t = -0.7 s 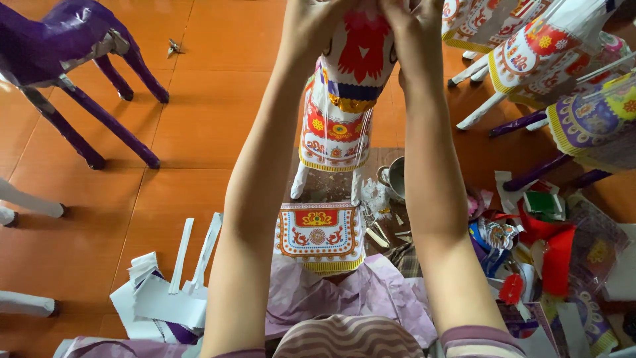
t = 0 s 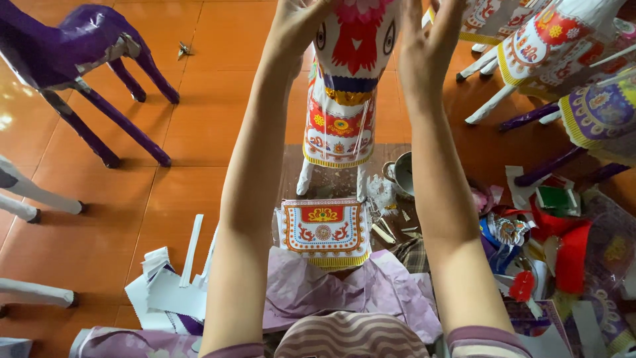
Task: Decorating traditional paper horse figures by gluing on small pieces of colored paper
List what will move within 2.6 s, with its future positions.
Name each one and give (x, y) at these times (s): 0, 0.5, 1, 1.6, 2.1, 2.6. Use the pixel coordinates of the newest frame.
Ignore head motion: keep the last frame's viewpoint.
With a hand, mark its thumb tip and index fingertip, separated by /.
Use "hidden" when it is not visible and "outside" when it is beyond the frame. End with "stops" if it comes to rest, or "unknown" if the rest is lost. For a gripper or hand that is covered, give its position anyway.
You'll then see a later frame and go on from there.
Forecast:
left hand: outside (330, 61)/(301, 7) (302, 51)/(298, 19) (308, 73)/(327, 46) (319, 89)/(340, 64) (319, 33)/outside
right hand: (401, 1)/outside (378, 73)/(368, 51) (331, 101)/(334, 55) (388, 97)/(376, 67) (382, 101)/(380, 65) (402, 30)/(390, 5)

